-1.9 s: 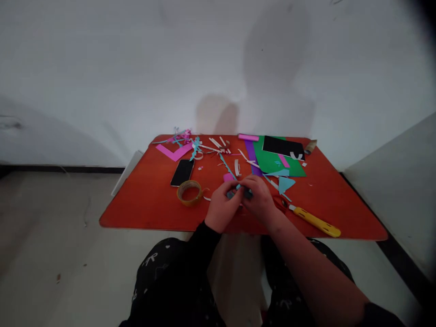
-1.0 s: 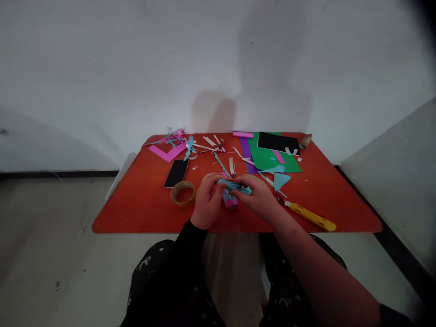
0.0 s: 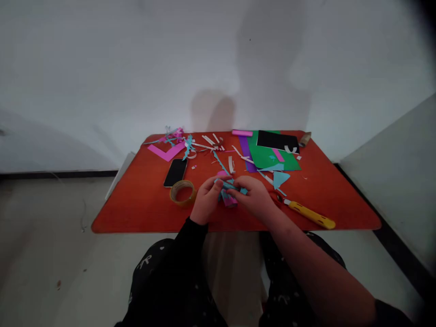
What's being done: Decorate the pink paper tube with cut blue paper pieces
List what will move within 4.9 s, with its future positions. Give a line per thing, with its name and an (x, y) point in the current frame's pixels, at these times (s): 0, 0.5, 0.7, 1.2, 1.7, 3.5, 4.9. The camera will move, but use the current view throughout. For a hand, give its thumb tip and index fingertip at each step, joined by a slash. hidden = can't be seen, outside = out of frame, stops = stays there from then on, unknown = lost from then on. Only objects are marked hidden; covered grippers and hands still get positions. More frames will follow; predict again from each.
cut blue paper leaf piece: (227, 185) (226, 185) (223, 183) (213, 176) (193, 168) hidden (206, 176)
left hand: (222, 180)/(228, 179) (224, 179)/(229, 182) (224, 177)/(228, 180) (212, 171)/(220, 171) (185, 162)/(192, 161) (216, 168)/(214, 162) (204, 177)/(210, 199)
right hand: (226, 189)/(233, 194) (223, 190)/(234, 200) (223, 188)/(234, 199) (223, 180)/(225, 187) (213, 147)/(212, 148) (260, 174)/(255, 174) (241, 195)/(246, 199)

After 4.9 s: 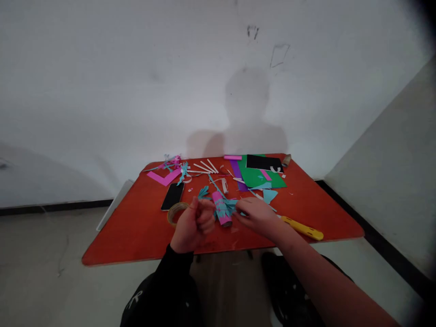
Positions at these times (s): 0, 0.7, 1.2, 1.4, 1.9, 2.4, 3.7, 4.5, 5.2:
left hand: (201, 194)/(207, 214) (151, 193)/(155, 213) (240, 210)/(241, 219) (207, 199)/(201, 218) (154, 195)/(153, 216) (167, 192)/(166, 213) (191, 200)/(191, 198) (172, 207)/(172, 215) (155, 234)/(146, 249)
right hand: (235, 212)/(240, 215) (283, 165)/(279, 179) (232, 189)/(241, 200) (243, 182)/(252, 193) (275, 166)/(278, 177) (260, 175)/(269, 160) (281, 150)/(284, 151) unknown

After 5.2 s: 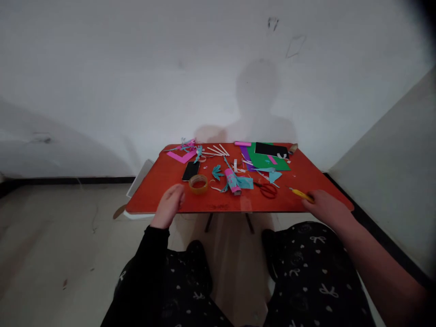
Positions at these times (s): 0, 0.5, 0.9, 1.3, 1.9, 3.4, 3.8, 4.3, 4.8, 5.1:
yellow utility knife: (304, 195) (238, 203) (234, 201) (235, 202) (237, 204) (259, 188) (245, 178) (255, 163) (289, 146) (292, 161)
left hand: (185, 185)/(178, 196) (193, 203)/(193, 204) (218, 194)/(226, 194) (224, 193)/(232, 194) (224, 197)/(231, 194) (221, 193)/(228, 190) (225, 201)/(225, 198) (226, 198)/(222, 201) (215, 130)/(215, 132) (208, 126)/(210, 126)
right hand: (302, 199)/(307, 204) (242, 207)/(241, 211) (241, 207)/(240, 206) (242, 211)/(241, 207) (244, 214)/(242, 203) (257, 194)/(258, 194) (247, 186)/(241, 180) (249, 172)/(252, 170) (284, 155)/(287, 153) (292, 167)/(293, 165)

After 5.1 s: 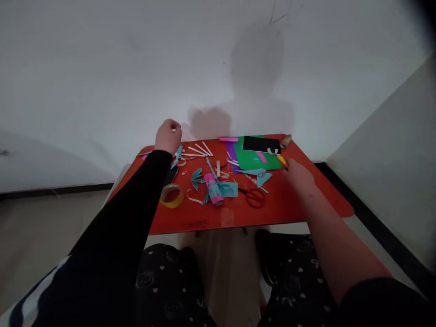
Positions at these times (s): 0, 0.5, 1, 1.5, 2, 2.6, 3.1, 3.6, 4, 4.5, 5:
yellow utility knife: (283, 162) (283, 170) (284, 179) stops
strip of clear tape: hidden hidden hidden hidden (228, 217) (202, 221) (214, 185) (218, 184) (224, 191) (226, 194) (217, 182)
left hand: (177, 127)/(180, 126) (190, 168)/(184, 152) (230, 239)/(226, 231) (228, 240)/(223, 242) (233, 219)/(227, 223) (202, 214)/(202, 217) (207, 189)/(201, 191) (212, 191)/(207, 188) (212, 195)/(210, 181) (214, 197)/(211, 198) (208, 189)/(207, 190)
right hand: (283, 168)/(285, 164) (264, 182)/(264, 181) (251, 209)/(254, 213) (251, 208)/(254, 213) (240, 194)/(233, 204) (213, 210)/(208, 211) (222, 179)/(227, 186) (226, 180)/(232, 185) (231, 191)/(240, 199) (237, 192)/(245, 200) (227, 180)/(231, 186)

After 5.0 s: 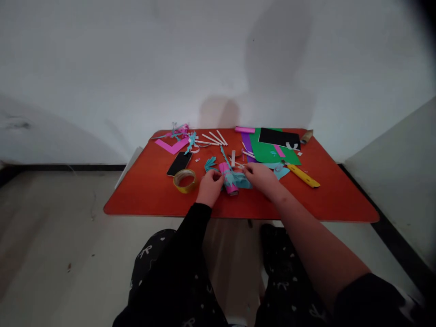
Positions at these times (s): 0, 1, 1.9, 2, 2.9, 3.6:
left hand: (223, 177)/(221, 178) (222, 179)/(220, 181) (224, 181)/(223, 181) (224, 181)/(222, 180) (221, 182)/(226, 180) (222, 182)/(227, 185)

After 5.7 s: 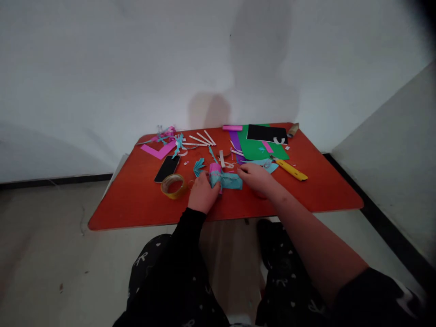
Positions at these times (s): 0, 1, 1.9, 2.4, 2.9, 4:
pink paper tube with blue fringe: (216, 180) (218, 185) (235, 187) stops
red-handled scissors: hidden (261, 182) (258, 190) (251, 187) hidden (257, 183)
left hand: (218, 182)/(210, 175) (227, 178)/(234, 176) (233, 178)/(237, 171) stops
right hand: (239, 171)/(243, 180) (263, 188)/(266, 185) (252, 196)/(258, 198) (246, 193)/(254, 197) unknown

